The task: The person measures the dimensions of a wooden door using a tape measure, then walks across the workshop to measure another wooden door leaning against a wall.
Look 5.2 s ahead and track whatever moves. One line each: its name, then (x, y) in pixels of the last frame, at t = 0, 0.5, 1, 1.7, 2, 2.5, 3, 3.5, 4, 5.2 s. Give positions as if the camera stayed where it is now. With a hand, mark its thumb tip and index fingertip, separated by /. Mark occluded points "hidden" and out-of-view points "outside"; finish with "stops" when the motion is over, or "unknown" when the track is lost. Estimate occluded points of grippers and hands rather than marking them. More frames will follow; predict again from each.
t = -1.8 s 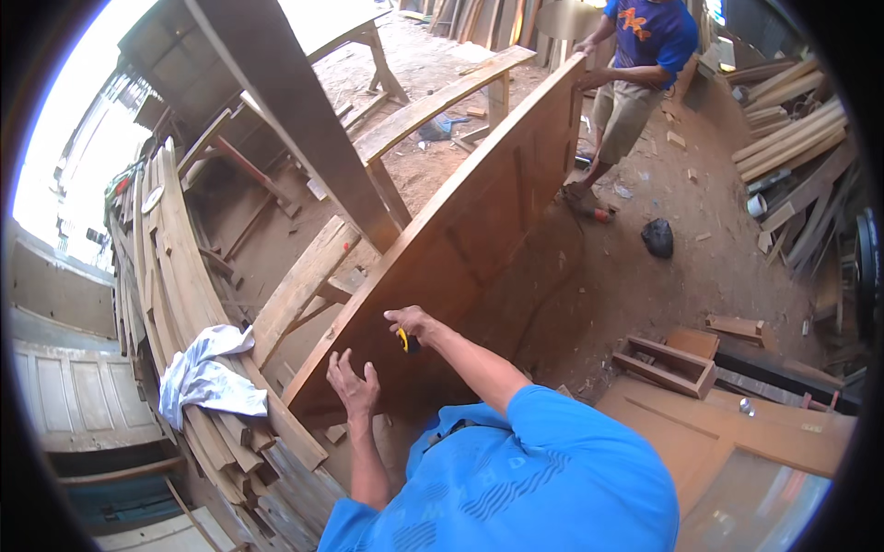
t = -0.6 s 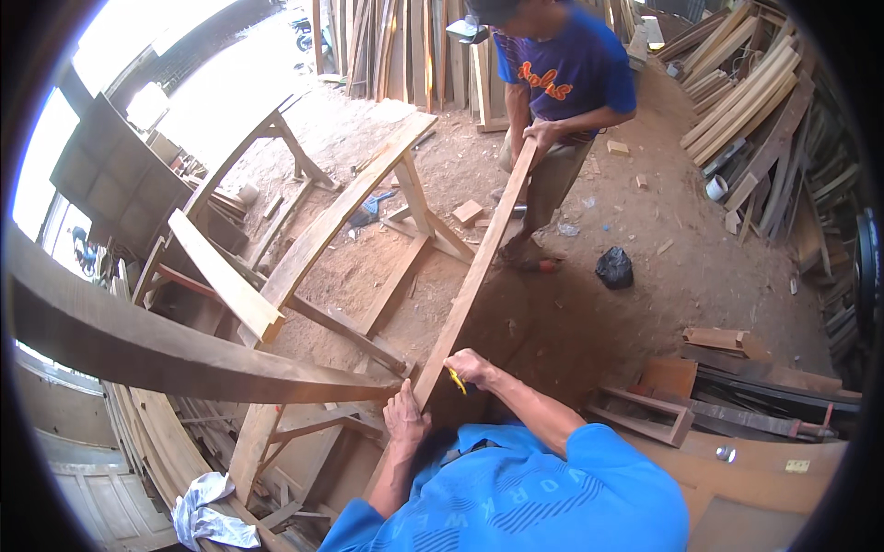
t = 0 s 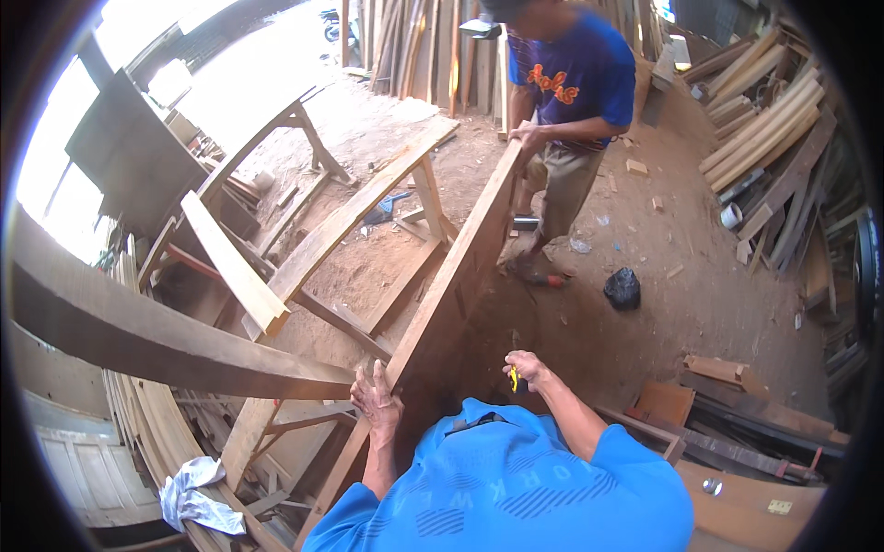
yellow and black tape measure: (514, 377) (485, 366) (509, 349) (532, 342) (535, 337) (535, 337) (524, 341) (527, 340) (531, 341) (516, 347)
brown wooden panel door: (449, 317) (421, 328) (427, 311) (438, 328) (440, 343) (439, 345) (439, 330) (443, 321) (446, 318) (436, 321)
left hand: (398, 392)/(380, 363) (383, 379)/(368, 351) (373, 375)/(360, 347) (387, 395)/(371, 386) (392, 396)/(378, 391) (390, 400)/(377, 396) (376, 406)/(360, 392) (370, 407)/(355, 393) (364, 412)/(351, 397) (369, 396)/(356, 384)
right hand: (504, 359)/(503, 362) (469, 345)/(469, 344) (495, 330)/(493, 330) (516, 328)/(513, 326) (520, 324)/(514, 322) (518, 326)/(513, 324) (505, 330)/(504, 333) (508, 328)/(506, 328) (513, 327)/(513, 329) (499, 332)/(500, 335)

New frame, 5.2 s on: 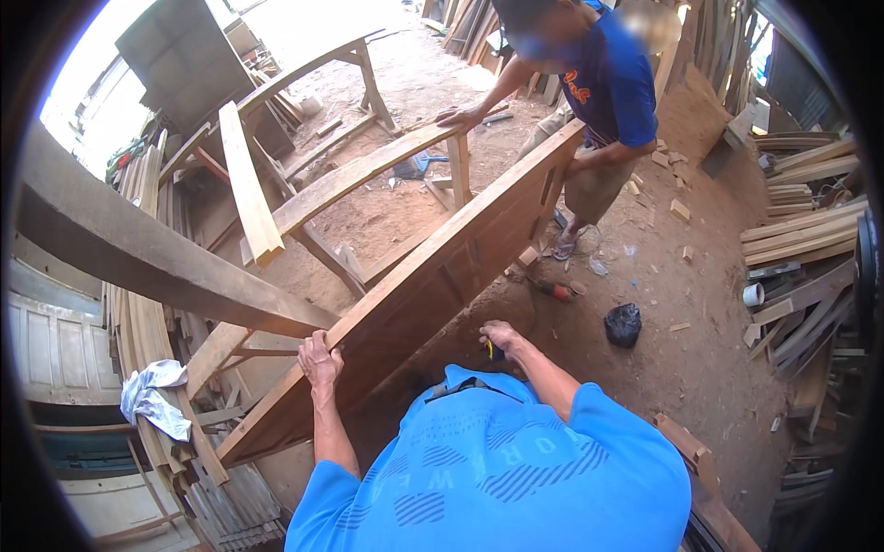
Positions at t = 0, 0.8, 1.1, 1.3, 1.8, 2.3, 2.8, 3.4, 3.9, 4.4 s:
yellow and black tape measure: (490, 348) (489, 337) (484, 343) (477, 342) (466, 362) (462, 302) (466, 264) (475, 236) (482, 251) (468, 244)
brown wooden panel door: (421, 297) (408, 319) (403, 324) (408, 320) (408, 320) (408, 320) (408, 320) (403, 329) (406, 325) (389, 322)
left hand: (334, 350)/(325, 335) (354, 357)/(328, 339) (356, 362)/(330, 345) (394, 357)/(380, 345) (462, 363)/(461, 353) (367, 342)/(366, 338) (315, 372)/(307, 367) (361, 368)/(329, 359) (355, 345)/(337, 332) (341, 316)/(329, 308)
right hand: (480, 328)/(479, 331) (480, 317)/(476, 314) (472, 329)/(472, 310) (473, 346)/(465, 316) (465, 367)/(448, 334) (462, 316)/(449, 300) (469, 273)/(457, 266) (474, 246)/(469, 240) (480, 256)/(474, 251) (463, 252)/(458, 247)

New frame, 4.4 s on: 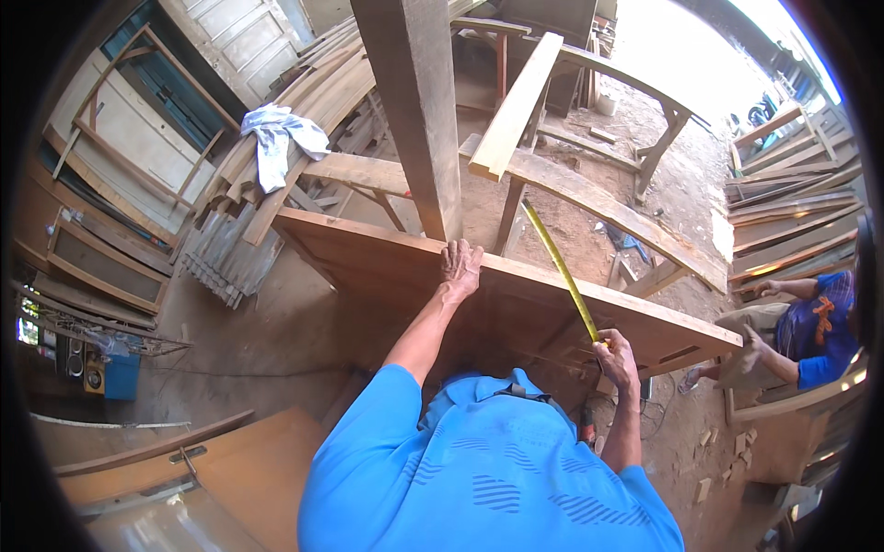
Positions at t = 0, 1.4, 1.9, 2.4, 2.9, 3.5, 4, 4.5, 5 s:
yellow and black tape measure: (605, 345) (547, 344) (530, 316) (538, 296) (554, 311) (567, 309) (568, 296) (503, 294) (462, 250)
brown wooden panel door: (486, 304) (502, 321) stops
left hand: (477, 269)/(478, 254) (545, 324)/(554, 335) (517, 309)/(517, 310) (505, 272)/(498, 260) (561, 319)/(564, 301) (583, 317)/(584, 313) (588, 303)/(594, 290) (515, 307)/(528, 287) (465, 265)/(480, 244)
right hand: (597, 345)/(598, 337) (551, 322)/(560, 312) (527, 315)/(528, 300) (532, 291)/(531, 291) (568, 302)/(561, 306) (699, 320)/(691, 324) (692, 320)/(688, 325) (634, 315)/(631, 318) (581, 320)/(577, 326)

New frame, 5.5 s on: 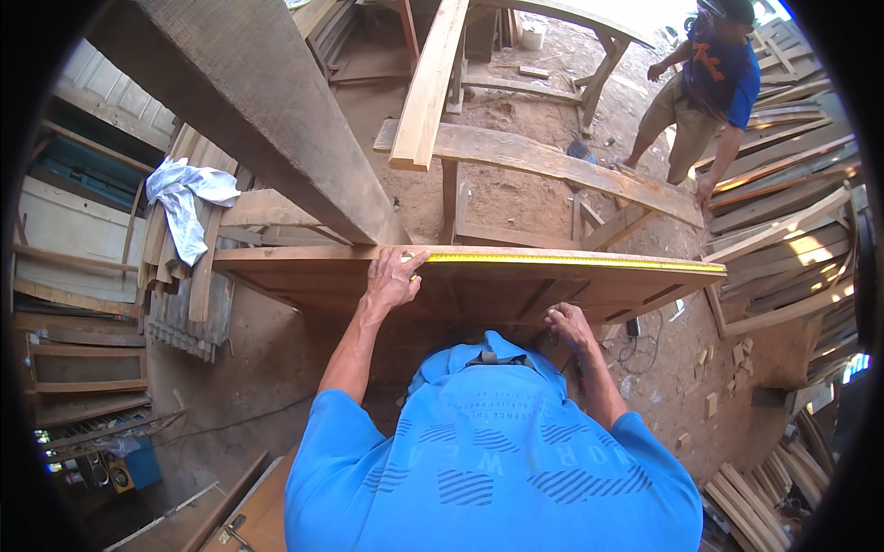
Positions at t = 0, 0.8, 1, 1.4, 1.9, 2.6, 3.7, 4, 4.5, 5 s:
right hand: (550, 310)/(547, 315) (541, 308)/(538, 310) (540, 307)/(537, 310) (539, 306)/(537, 310) (532, 308)/(529, 310) (535, 315)/(531, 317) (530, 274)/(535, 246) stops

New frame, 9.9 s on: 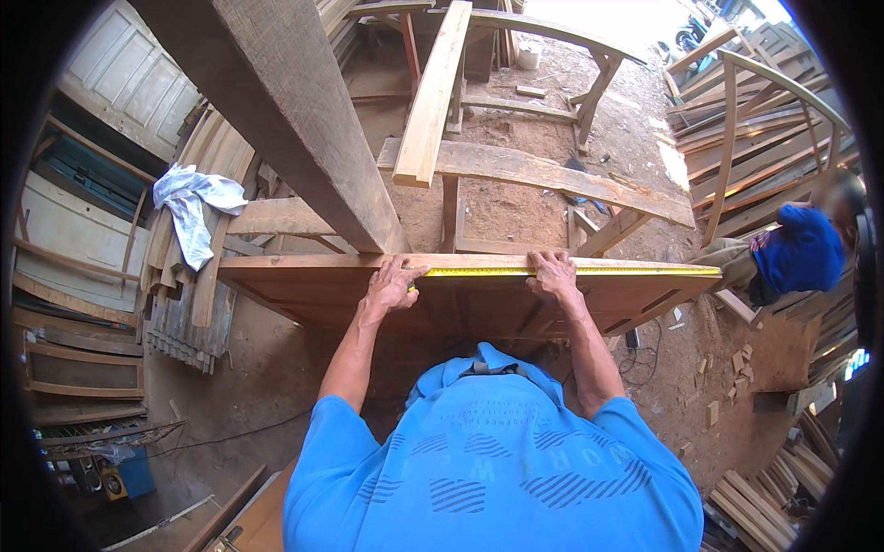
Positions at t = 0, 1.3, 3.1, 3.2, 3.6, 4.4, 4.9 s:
yellow and black tape measure: (410, 280) (407, 279) (401, 344) (402, 343) (397, 345) (403, 336) (396, 344)
brown wooden panel door: (467, 298) (467, 298) (433, 351) (448, 352) (461, 343) (458, 341) (493, 342)
left hand: (411, 294)/(426, 269) (407, 294)/(419, 267) (411, 356)/(420, 331) (410, 358)/(419, 333) (407, 358)/(419, 331) (409, 352)/(421, 326) (402, 357)/(412, 331)
right hand: (530, 284)/(533, 259) (527, 278)/(525, 262) (539, 333)/(540, 316) (538, 334)/(539, 318) (541, 332)/(539, 314) (533, 338)/(541, 318) (524, 330)/(529, 314)

